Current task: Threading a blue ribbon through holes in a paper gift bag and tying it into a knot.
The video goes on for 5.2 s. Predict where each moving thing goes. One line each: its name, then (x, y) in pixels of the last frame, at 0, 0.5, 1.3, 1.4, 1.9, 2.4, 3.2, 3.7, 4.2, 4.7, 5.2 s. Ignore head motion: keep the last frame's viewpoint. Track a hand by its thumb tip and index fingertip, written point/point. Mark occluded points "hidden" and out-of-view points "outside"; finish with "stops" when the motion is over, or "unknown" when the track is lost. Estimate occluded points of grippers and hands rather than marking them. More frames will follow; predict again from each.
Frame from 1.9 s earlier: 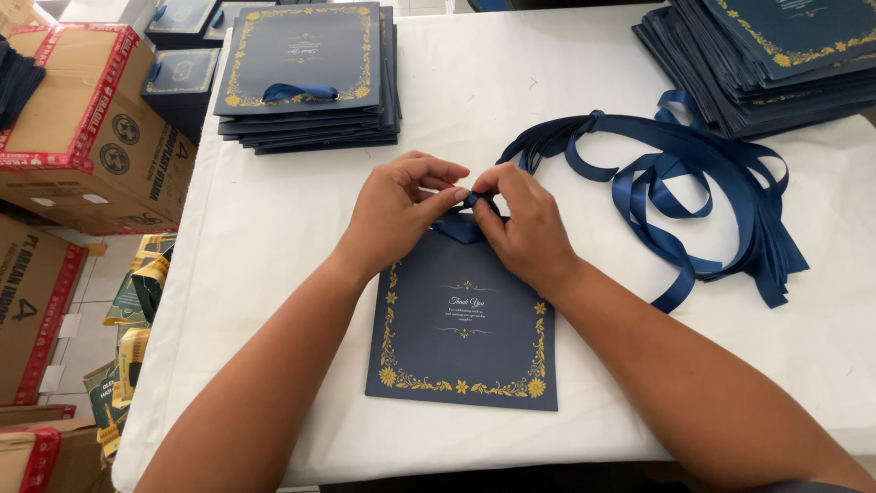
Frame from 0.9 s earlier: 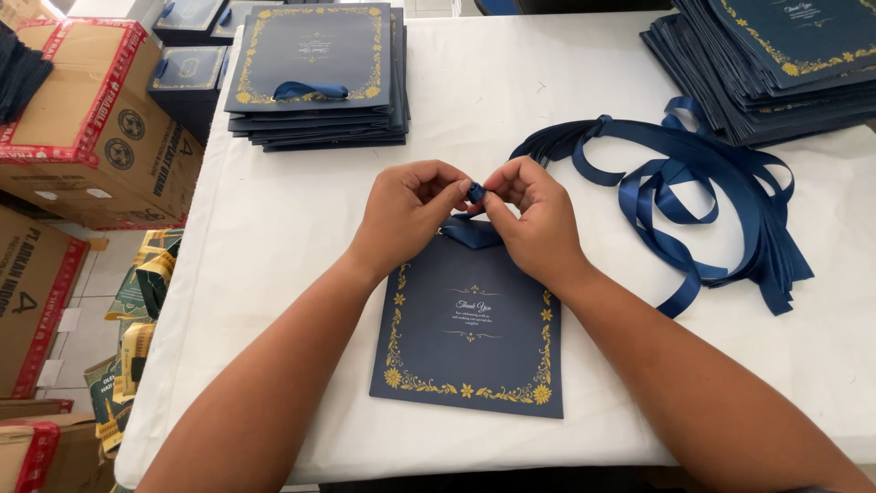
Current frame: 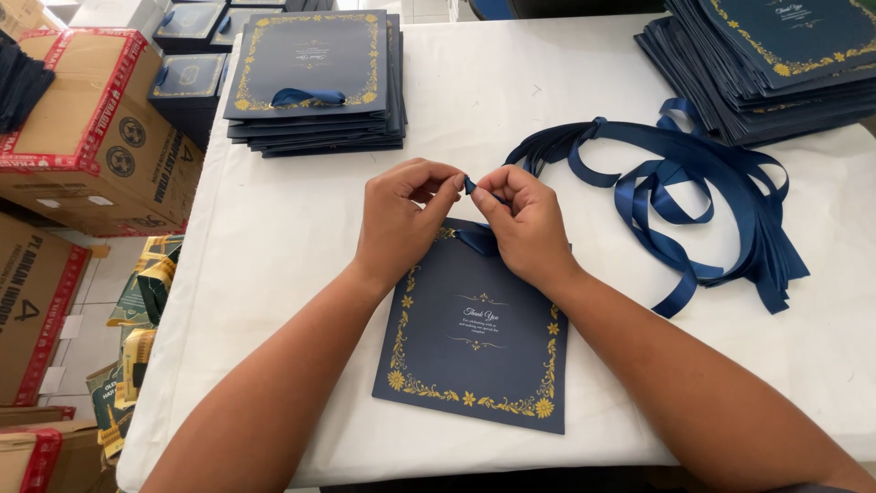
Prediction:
navy paper gift bag with gold floral border: (475, 323) (482, 329) (481, 331) (481, 331) (481, 331) (481, 331) (491, 331) (566, 363) (581, 342) (565, 335) (616, 217)
blue satin ribbon (knotted handle): (474, 212) (474, 211) (471, 218) (471, 218) (468, 219) (474, 225) (497, 206) (572, 326) (608, 378) (559, 254) (514, 140)
left hand: (461, 175)/(465, 177) (462, 179)/(472, 180) (464, 206)/(468, 187) (465, 209)/(469, 193) (459, 213)/(455, 206) (459, 215)/(468, 206) (453, 240)/(453, 229) (489, 443)/(507, 451) (539, 444)/(503, 429) (476, 322)/(473, 310) (439, 180)/(418, 132)
right hand: (478, 190)/(475, 194) (481, 189)/(473, 194) (480, 200)/(465, 210) (478, 202)/(468, 209) (473, 201)/(472, 213) (479, 201)/(476, 218) (527, 156)/(514, 159) (600, 374)/(620, 358) (596, 417)/(648, 368) (774, 464)/(803, 340) (619, 312)/(670, 256)

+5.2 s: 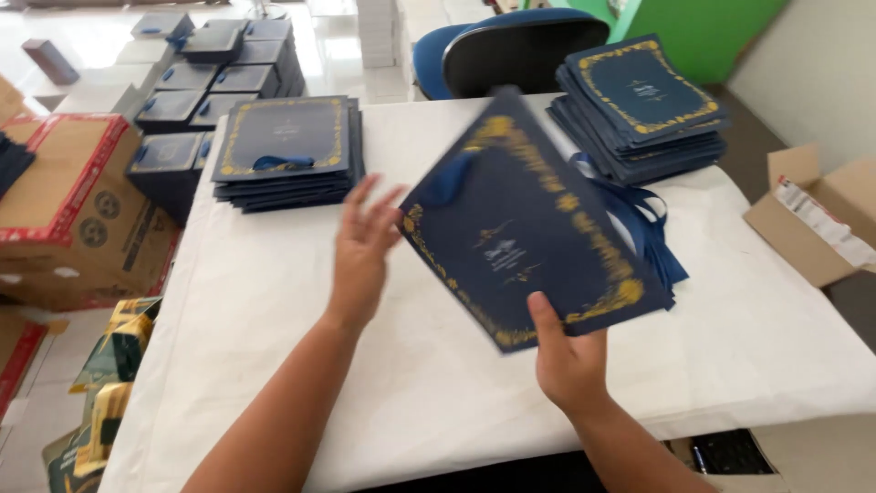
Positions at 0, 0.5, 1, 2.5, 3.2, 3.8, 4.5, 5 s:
navy paper gift bag with gold floral border: (527, 230) (443, 327) (446, 333) (447, 325) stops
blue satin ribbon strip: hidden hidden (580, 202) (538, 247) (554, 250) (554, 256) (559, 265) (559, 269)
left hand: (394, 212)/(377, 178) (454, 288)/(435, 231) (458, 303)/(455, 251) (439, 266)/(443, 272) (442, 267)/(447, 275) (447, 268)/(444, 254) (439, 270)/(441, 260) (440, 273)/(443, 270)
right hand: (536, 300)/(569, 255) (493, 288)/(499, 262) (533, 184)/(547, 177) (623, 222)/(633, 231) (446, 281)/(442, 258) (454, 266)/(457, 268) (453, 274)/(451, 278) (453, 273)/(452, 278)

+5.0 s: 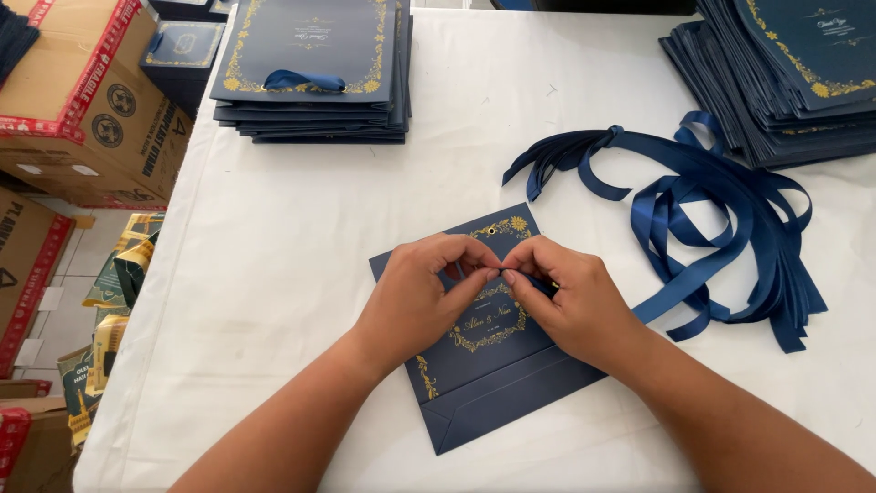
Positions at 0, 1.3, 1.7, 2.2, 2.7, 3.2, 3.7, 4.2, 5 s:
navy paper gift bag with gold floral border: (486, 326) (486, 326) (486, 326) (486, 326) (492, 336) (497, 385) (502, 382) stops
blue satin ribbon strip: (664, 299) (653, 298) (654, 298) (654, 293) (658, 298) (646, 307) stops
left hand: (491, 273)/(496, 269) (489, 275)/(489, 227) (489, 266)/(491, 273) (489, 252)/(488, 239) (459, 268)/(452, 247) (454, 298)/(469, 299) (467, 298)/(492, 289) (467, 301)/(492, 293) (465, 289)/(492, 297)
right hand: (507, 270)/(503, 276) (503, 262)/(501, 263) (506, 266)/(499, 265) (515, 268)/(514, 270) (519, 261)/(523, 264) (500, 277)/(509, 284) (499, 284)/(506, 290) (497, 286)/(506, 293) (502, 287)/(512, 288)

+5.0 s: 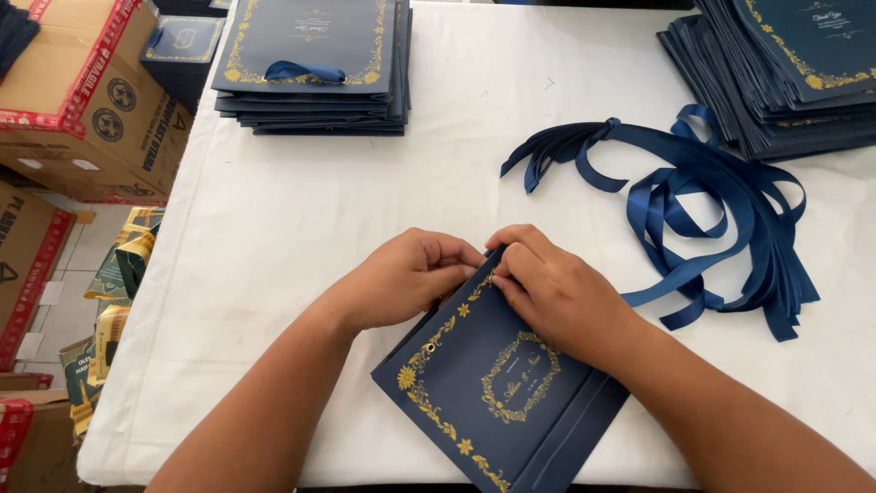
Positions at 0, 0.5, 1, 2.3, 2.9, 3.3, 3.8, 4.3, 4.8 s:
navy paper gift bag with gold floral border: (506, 371) (500, 368) (501, 370) (489, 373) (493, 375) (505, 375) stops
blue satin ribbon strip: (641, 296) (645, 289) (638, 293) (503, 284) (508, 264) (460, 226) (423, 194) (499, 228) (495, 261)
left hand: (464, 278)/(490, 287) (481, 276)/(491, 279) (483, 281)/(492, 284) (449, 243)/(458, 239) (503, 291)/(502, 266) (414, 164)/(422, 164) (426, 184)/(424, 189) (466, 211)/(467, 218) (522, 270)/(520, 259)
right hand: (501, 277)/(510, 278) (500, 275)/(510, 278) (495, 281)/(507, 287) (489, 289)/(478, 243) (493, 272)/(462, 253) (470, 314)/(493, 320) (495, 260)/(511, 213) (540, 235)/(547, 249) (511, 279)/(501, 215)

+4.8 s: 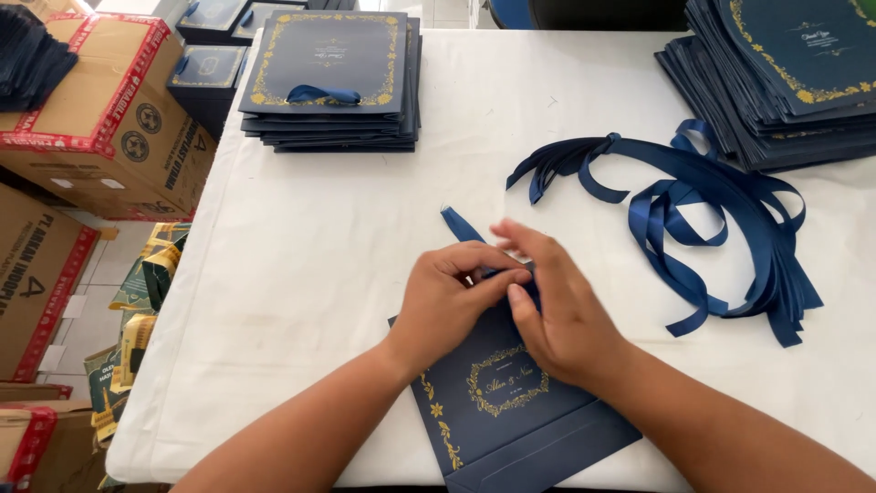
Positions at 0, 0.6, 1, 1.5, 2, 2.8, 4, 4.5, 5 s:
blue satin ribbon strip: (500, 267) (517, 284) (521, 291) (517, 294) (518, 296) (511, 297) (515, 293) (514, 289) (504, 264)
left hand: (525, 275)/(523, 265) (503, 253)/(502, 229) (505, 260)/(507, 243) (503, 260)/(509, 252) (502, 261)/(507, 254) (489, 268)/(504, 268) (494, 263)/(503, 274) (426, 312)/(409, 306) (425, 296)/(422, 296)
right hand: (514, 282)/(504, 223) (514, 261)/(518, 257) (517, 262)/(513, 269) (514, 263)/(516, 265) (513, 263)/(515, 265) (515, 274)/(506, 274) (510, 268)/(505, 261) (516, 264)/(517, 262) (501, 292)/(500, 286)

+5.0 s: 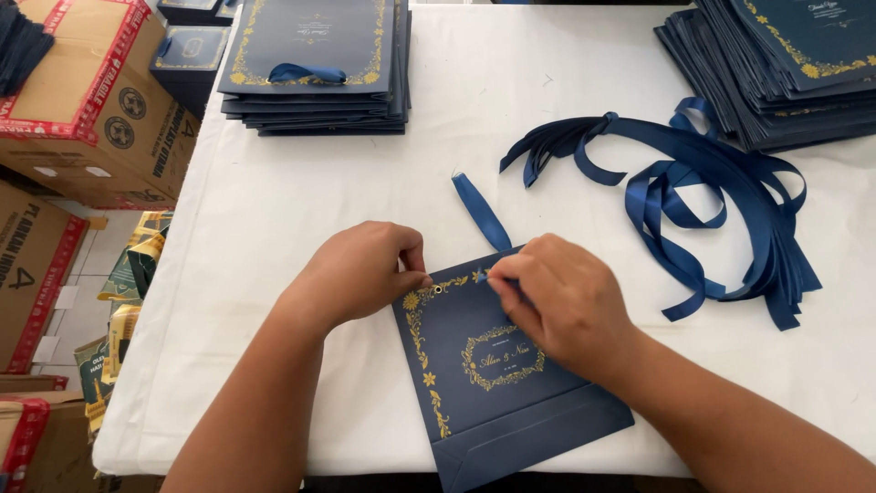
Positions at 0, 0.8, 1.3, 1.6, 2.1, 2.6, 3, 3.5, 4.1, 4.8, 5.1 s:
navy paper gift bag with gold floral border: (509, 362) (552, 311) (560, 310) (559, 314) (552, 320) (562, 351) (560, 372) (514, 385) (501, 396) (511, 393) (531, 391)
blue satin ribbon strip: (498, 249) (565, 221) (567, 218) (567, 221) (566, 234) (492, 290) (524, 289) (510, 301) (501, 302) (520, 297) (524, 294)
left hand: (418, 284)/(415, 284) (471, 254)/(464, 258) (481, 259)/(473, 266) (477, 249)/(484, 257) (474, 277)/(487, 235) (404, 191)/(393, 150) (435, 209)/(410, 232) (457, 241)/(442, 253) (459, 235)/(440, 257) (514, 336)/(513, 283) (514, 342)/(519, 285)
right hand: (495, 279)/(494, 273) (503, 264)/(506, 269) (497, 268)/(504, 272) (500, 275)/(507, 279) (492, 282)/(499, 287) (453, 337)/(474, 246) (557, 197)/(557, 199) (534, 246)/(547, 252) (535, 225)/(542, 247) (549, 213)/(555, 227) (564, 205)/(567, 220)

